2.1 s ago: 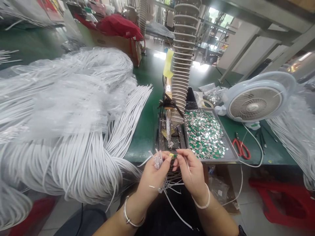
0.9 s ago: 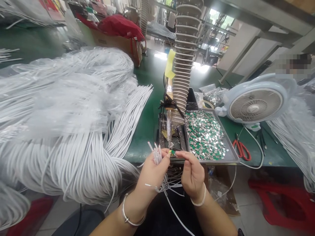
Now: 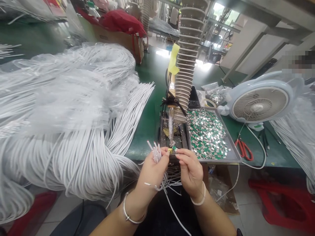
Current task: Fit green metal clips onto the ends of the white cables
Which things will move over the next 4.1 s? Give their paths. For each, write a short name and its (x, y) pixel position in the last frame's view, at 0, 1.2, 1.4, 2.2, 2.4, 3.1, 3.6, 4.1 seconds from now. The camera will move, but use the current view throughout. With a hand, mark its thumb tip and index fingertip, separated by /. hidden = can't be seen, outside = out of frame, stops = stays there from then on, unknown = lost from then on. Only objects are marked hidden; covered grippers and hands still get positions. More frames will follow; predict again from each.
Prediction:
left hand: (170, 151)/(169, 155) (173, 151)/(169, 155) (173, 150)/(169, 155) (170, 148)/(168, 155) (170, 148)/(168, 155) (171, 154)/(170, 157) (172, 157)/(169, 163) (170, 152)/(168, 156)

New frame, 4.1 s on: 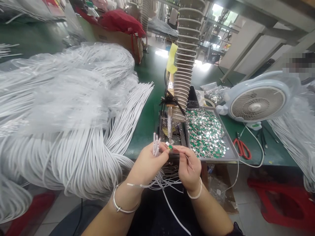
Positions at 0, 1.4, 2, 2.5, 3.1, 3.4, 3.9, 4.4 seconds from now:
bunch of white cables: (156, 150) (154, 148) (159, 162) (160, 161) (158, 160) stops
thin solder wire: (187, 160) (184, 159) (187, 172) (211, 156) (208, 155) (208, 152) (192, 159) (187, 160)
green metal clip: (169, 146) (167, 143) (153, 200) hidden hidden hidden (153, 196) (137, 223)
green metal clip: hidden hidden hidden hidden hidden hidden (182, 153) (173, 153)
left hand: (169, 151)/(166, 155) (168, 148)/(165, 152) (170, 156)/(172, 166) (169, 166)/(168, 159) (167, 161)/(168, 160) (167, 154)/(167, 159) (170, 155)/(169, 155) (170, 153)/(172, 154)
right hand: (182, 154)/(176, 150) (178, 153)/(171, 150) (180, 162)/(173, 158) (203, 141)/(200, 140) (203, 140)/(198, 137) (201, 142)/(197, 141) (184, 153)/(182, 153) (177, 153)/(176, 154)

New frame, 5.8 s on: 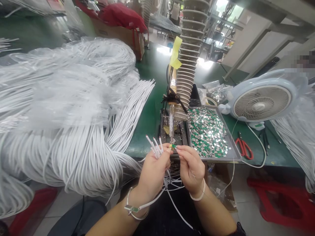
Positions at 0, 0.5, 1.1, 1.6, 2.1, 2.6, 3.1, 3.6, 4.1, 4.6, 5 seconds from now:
bunch of white cables: (158, 153) (158, 151) (157, 150) (157, 151) (160, 156) (159, 157) (158, 151) (157, 148) (156, 147) (160, 158) (159, 160)
thin solder wire: (188, 161) (185, 159) (184, 158) (184, 159) (189, 164) (185, 161) (187, 159) (186, 158) (185, 157) (188, 168) (207, 156)
green metal clip: (133, 209) (133, 206) (132, 205) (132, 205) (130, 208) (126, 199) (129, 195) (127, 192) (125, 195) (128, 208) hidden
green metal clip: (174, 146) (174, 145) (174, 144) (173, 145) (175, 152) (174, 153) (171, 144) (170, 140) (170, 139) (175, 151) outside
left hand: (172, 148)/(172, 149) (171, 146)/(172, 145) (172, 145)/(171, 144) (173, 146)/(171, 146) (173, 153)/(172, 158) (173, 155)/(172, 160) (171, 149)/(170, 152) (170, 145)/(169, 148) (169, 145)/(168, 148) (172, 154)/(175, 160) (168, 154)/(172, 156)
right hand: (182, 157)/(176, 152) (181, 155)/(175, 149) (180, 154)/(173, 148) (179, 155)/(173, 149) (180, 153)/(174, 152) (181, 155)/(173, 152) (182, 154)/(177, 150) (180, 152)/(174, 148) (179, 151)/(173, 149) (180, 158)/(175, 155) (203, 148)/(196, 144)

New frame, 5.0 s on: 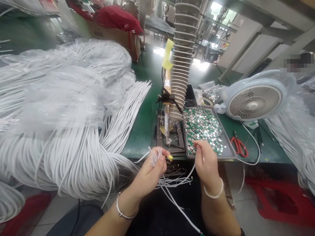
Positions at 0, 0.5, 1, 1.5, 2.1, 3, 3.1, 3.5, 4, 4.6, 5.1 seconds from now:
bunch of white cables: (155, 161) (153, 160) (154, 158) (155, 158) (154, 156) (154, 153) stops
thin solder wire: (202, 155) (202, 153) (188, 154) (182, 156) (183, 158) (181, 160) stops
green metal clip: (202, 234) (209, 232) hidden hidden hidden hidden hidden hidden hidden hidden hidden
green metal clip: hidden hidden (180, 149) (171, 149) (171, 148) (169, 144) stops
left hand: (164, 154)/(168, 156) (164, 154)/(164, 157) (166, 151)/(163, 155) (167, 152)/(167, 159) (167, 152)/(166, 158) (166, 149)/(167, 155) stops
right hand: (198, 147)/(191, 144) (197, 136)/(193, 136) (182, 148)/(180, 150) (176, 152)/(173, 150) (180, 155)/(175, 146) (176, 153)/(171, 148) stops

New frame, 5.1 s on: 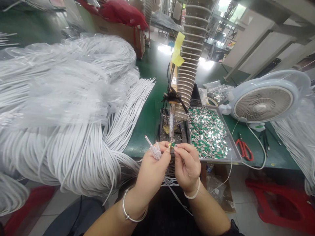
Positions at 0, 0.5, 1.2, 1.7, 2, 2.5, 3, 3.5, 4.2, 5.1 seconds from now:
bunch of white cables: (156, 153) (158, 158) (157, 156) (156, 151) (156, 148) (155, 147) (155, 149) (157, 165) (159, 159) (160, 156)
thin solder wire: (183, 161) (186, 163) (189, 160) (186, 159) (185, 158) (184, 157) (183, 158) (192, 153) (213, 154) (186, 158)
green metal clip: (173, 145) (173, 150) (173, 150) (170, 144) (170, 142) (170, 140) (170, 143) (182, 159) (195, 183) hidden
left hand: (169, 149)/(170, 155) (172, 154)/(171, 159) (171, 155)/(169, 160) (171, 150)/(169, 155) (170, 148)/(168, 153) (170, 146)/(167, 152) (169, 148)/(167, 153) (169, 159)/(172, 166) (167, 162)/(168, 157) (173, 152)/(172, 151)
right hand: (178, 154)/(173, 149) (180, 153)/(174, 151) (185, 157)/(183, 147) (180, 154)/(175, 152) (179, 153)/(174, 150) (178, 151)/(173, 149) (178, 153)/(172, 150) (196, 156)/(188, 153) (203, 140)/(202, 139) (180, 154)/(177, 152)

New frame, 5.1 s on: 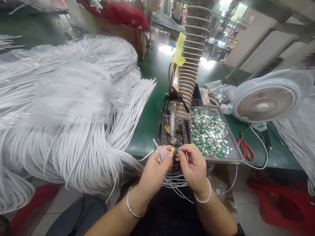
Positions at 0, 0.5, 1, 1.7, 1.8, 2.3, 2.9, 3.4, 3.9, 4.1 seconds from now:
bunch of white cables: (161, 155) (162, 157) (162, 158) (161, 159) (161, 158) (160, 153) (160, 149) stops
thin solder wire: (188, 157) (184, 158) (188, 157) (189, 162) (189, 162) (192, 162) (186, 159) stops
green metal clip: (176, 150) (175, 153) (178, 153) (177, 151) (177, 151) (175, 148) (175, 143) stops
left hand: (174, 151)/(174, 150) (174, 153)/(175, 158) (174, 154)/(175, 157) (173, 153)/(174, 157) (173, 153)/(174, 158) (172, 150)/(173, 150) (172, 145)/(172, 144) stops
right hand: (181, 153)/(179, 152) (180, 155)/(174, 153) (183, 154)/(179, 155) (181, 154)/(179, 155) (182, 154)/(179, 154) (187, 161)/(187, 150) (182, 155)/(175, 148) stops

